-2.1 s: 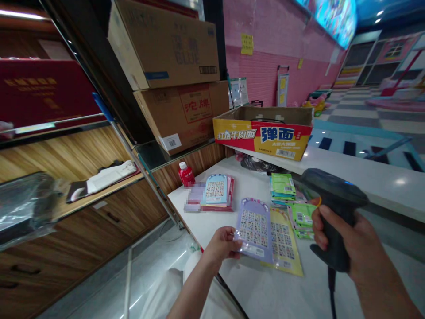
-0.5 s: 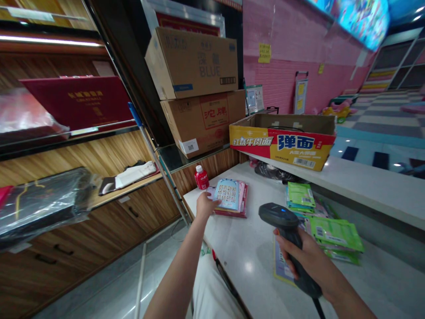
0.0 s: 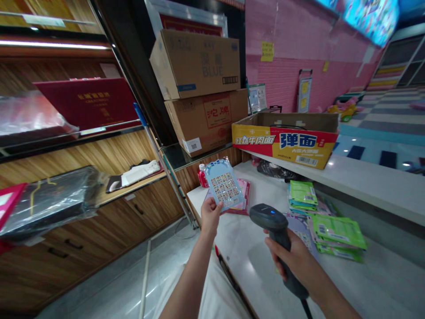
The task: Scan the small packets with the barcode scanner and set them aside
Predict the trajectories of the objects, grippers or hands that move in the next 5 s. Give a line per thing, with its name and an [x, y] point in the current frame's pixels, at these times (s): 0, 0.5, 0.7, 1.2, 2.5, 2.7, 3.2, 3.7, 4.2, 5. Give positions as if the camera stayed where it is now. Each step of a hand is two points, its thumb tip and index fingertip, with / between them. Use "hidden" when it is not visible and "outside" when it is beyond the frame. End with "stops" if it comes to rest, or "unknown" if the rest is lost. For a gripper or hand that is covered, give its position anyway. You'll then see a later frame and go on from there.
black barcode scanner: [278, 236] [278, 237] [279, 235] [326, 218] [297, 227] [296, 227] [280, 234] [278, 237] [285, 229] [313, 218]
light blue sticker packet: [224, 184] [224, 187] [228, 189] [279, 244] [304, 232] [304, 232] [304, 232] [304, 232] [304, 232] hidden
pink sticker packet: [243, 191] [243, 191] [243, 191] [243, 191] [233, 193] [230, 193] [224, 186] [224, 188] [238, 199] [315, 264]
left hand: [225, 201]/[221, 199] [225, 203]/[221, 202] [228, 205]/[223, 204] [268, 252]/[261, 248] [226, 204]/[215, 195] [225, 202]/[218, 195] [224, 202]/[223, 199] [225, 203]/[223, 202] [234, 213]/[231, 208] [291, 283]/[285, 267]
right hand: [266, 237]/[267, 234] [263, 240]/[266, 242] [265, 237]/[269, 237] [309, 216]/[312, 216] [281, 227]/[287, 224] [281, 227]/[285, 226] [267, 238]/[270, 235] [263, 241]/[267, 241] [271, 228]/[274, 228] [296, 216]/[302, 218]

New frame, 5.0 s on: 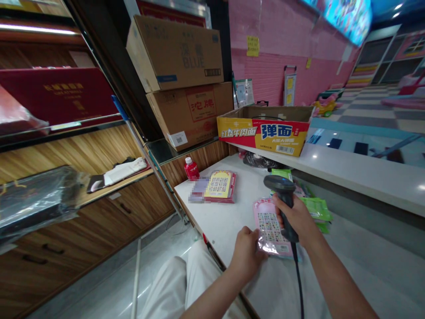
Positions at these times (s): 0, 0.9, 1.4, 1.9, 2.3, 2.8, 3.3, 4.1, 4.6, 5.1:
black barcode scanner: [284, 198] [249, 220] [253, 216] [250, 219] [249, 220] [249, 219] [284, 199] [279, 200] [274, 203] [270, 204]
pink sticker packet: [270, 227] [262, 221] [262, 221] [262, 221] [262, 221] [262, 221] [262, 221] hidden hidden hidden
yellow sticker packet: [218, 183] [216, 184] [213, 184] [199, 178] [200, 180] [204, 181] [242, 216] [265, 223] [261, 224] [261, 224]
left hand: [268, 258]/[264, 246] [217, 196]/[203, 190] [212, 193]/[209, 192] [205, 195]/[204, 192] [206, 196]/[205, 194] [209, 197]/[208, 195] [241, 224]/[234, 221] [261, 234]/[259, 227] [213, 192]/[203, 190] [213, 192]/[202, 191]
right hand: [270, 198]/[276, 200] [240, 222]/[243, 220] [242, 218]/[248, 218] [237, 225]/[242, 225] [237, 225]/[242, 226] [237, 224]/[243, 226] [269, 197]/[275, 200] [264, 199]/[270, 201] [259, 202]/[265, 204] [255, 204]/[262, 207]

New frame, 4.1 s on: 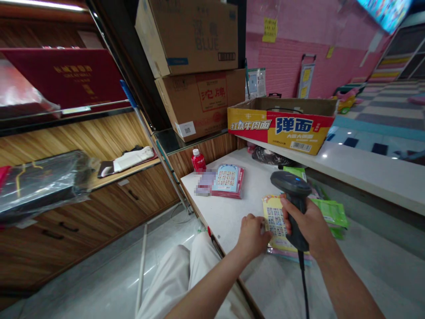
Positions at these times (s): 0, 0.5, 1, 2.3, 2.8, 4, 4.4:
black barcode scanner: [295, 200] [288, 202] [284, 203] [259, 216] [260, 218] [302, 197] [296, 200]
light blue sticker packet: [226, 178] [226, 178] [221, 176] [207, 174] [209, 175] [280, 221] [278, 222]
left hand: [268, 232]/[266, 224] [220, 185]/[210, 183] [219, 186]/[208, 184] [215, 190]/[212, 186] [215, 191]/[213, 187] [267, 232]/[263, 229] [265, 225]/[261, 218]
right hand: [279, 198]/[283, 200] [272, 201]/[277, 203] [268, 202]/[274, 206] [246, 222]/[250, 222] [247, 221]/[251, 223] [284, 197]/[288, 198] [279, 199]/[284, 200]

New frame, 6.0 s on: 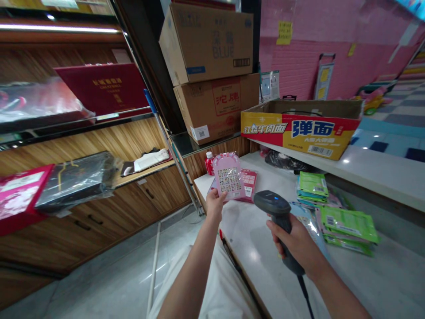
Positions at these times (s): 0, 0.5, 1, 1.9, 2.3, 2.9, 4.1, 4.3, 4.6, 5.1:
black barcode scanner: [280, 220] [274, 223] [274, 223] [328, 205] [331, 205] [306, 208] [290, 192] [288, 192] [285, 194] [276, 198]
pink sticker packet: [228, 176] [226, 176] [228, 177] [278, 222] [300, 230] [288, 238] stops
dark pink packet with white label: [248, 184] [248, 184] [248, 184] [248, 184] [248, 184] [248, 184] [238, 184] [238, 184] [236, 179] [227, 166]
left hand: [229, 192]/[226, 188] [228, 190]/[226, 190] [229, 192]/[227, 190] [267, 226]/[257, 218] [282, 236]/[277, 235] [257, 215]/[254, 210] [233, 195]/[219, 187] [233, 195]/[222, 189] [233, 190]/[229, 190] [226, 184]/[223, 181]
right hand: [267, 220]/[271, 220] [260, 225]/[265, 227] [260, 225]/[265, 228] [308, 202]/[310, 203] [310, 201]/[312, 202] [290, 206]/[293, 209] [278, 189]/[282, 194] [276, 191]/[279, 191] [274, 195]/[275, 193] [263, 200]/[269, 203]

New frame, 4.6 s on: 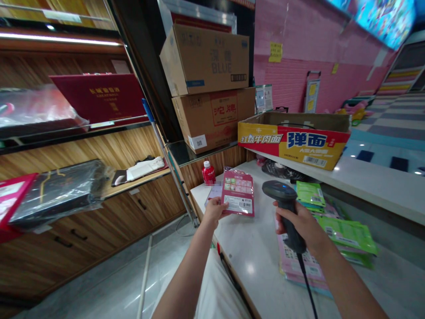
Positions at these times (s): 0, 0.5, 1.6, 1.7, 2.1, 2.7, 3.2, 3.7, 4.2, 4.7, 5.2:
black barcode scanner: [286, 206] [277, 210] [334, 197] [335, 197] [320, 197] [310, 199] [300, 201] [300, 201] [301, 202] [284, 207] [271, 214]
dark pink packet with white label: [238, 192] [227, 178] [284, 234] [289, 240] [315, 246] [313, 255] stops
dark pink packet with white label: hidden [242, 194] [242, 194] [242, 194] [242, 194] [242, 194] [242, 194] [242, 195] [243, 199] [230, 187] [222, 185]
left hand: [232, 202]/[228, 201] [224, 195]/[222, 192] [260, 237]/[252, 230] [264, 243]/[256, 235] [278, 255]/[278, 256] [230, 200]/[227, 195] [230, 201]/[217, 199] [230, 205]/[221, 202] [233, 212]/[222, 204] [228, 201]/[224, 198] [221, 200]/[219, 197]
right hand: [274, 207]/[275, 205] [264, 212]/[270, 215] [312, 192]/[318, 196] [313, 192]/[319, 196] [302, 194]/[307, 197] [293, 196]/[299, 201] [284, 201]/[290, 203] [284, 200]/[289, 203] [284, 201]/[290, 204] [269, 208]/[274, 208] [258, 216]/[264, 218]

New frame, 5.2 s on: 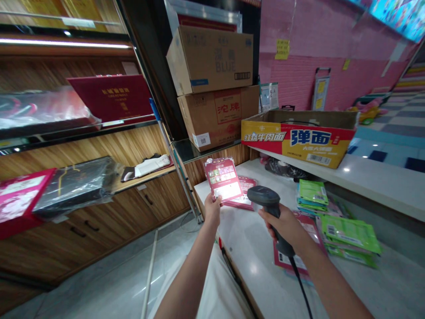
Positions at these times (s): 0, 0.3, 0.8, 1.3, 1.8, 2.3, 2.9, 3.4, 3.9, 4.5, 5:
black barcode scanner: [270, 209] [270, 210] [271, 207] [319, 194] [318, 193] [314, 194] [305, 195] [296, 198] [271, 208] [274, 207] [314, 194]
dark pink packet with white label: [223, 180] [224, 179] [232, 180] [274, 220] [308, 240] [307, 245] stops
dark pink packet with white label: [244, 192] [244, 192] [244, 192] [244, 192] [244, 192] [244, 192] [246, 193] [244, 198] [228, 172] [233, 175] [278, 224]
left hand: [223, 196]/[221, 193] [224, 196]/[222, 193] [230, 197]/[227, 193] [254, 228]/[247, 220] [277, 249]/[272, 238] [241, 204]/[240, 203] [238, 204]/[228, 200] [237, 203]/[232, 204] [227, 186]/[223, 185] [230, 190]/[227, 188] [262, 231]/[254, 223]
right hand: [257, 210]/[264, 213] [258, 211]/[265, 215] [259, 208]/[267, 213] [301, 189]/[307, 194] [300, 189]/[304, 192] [296, 191]/[300, 197] [287, 194]/[293, 200] [280, 196]/[285, 200] [258, 206]/[264, 210] [262, 205]/[269, 209] [295, 190]/[302, 195]

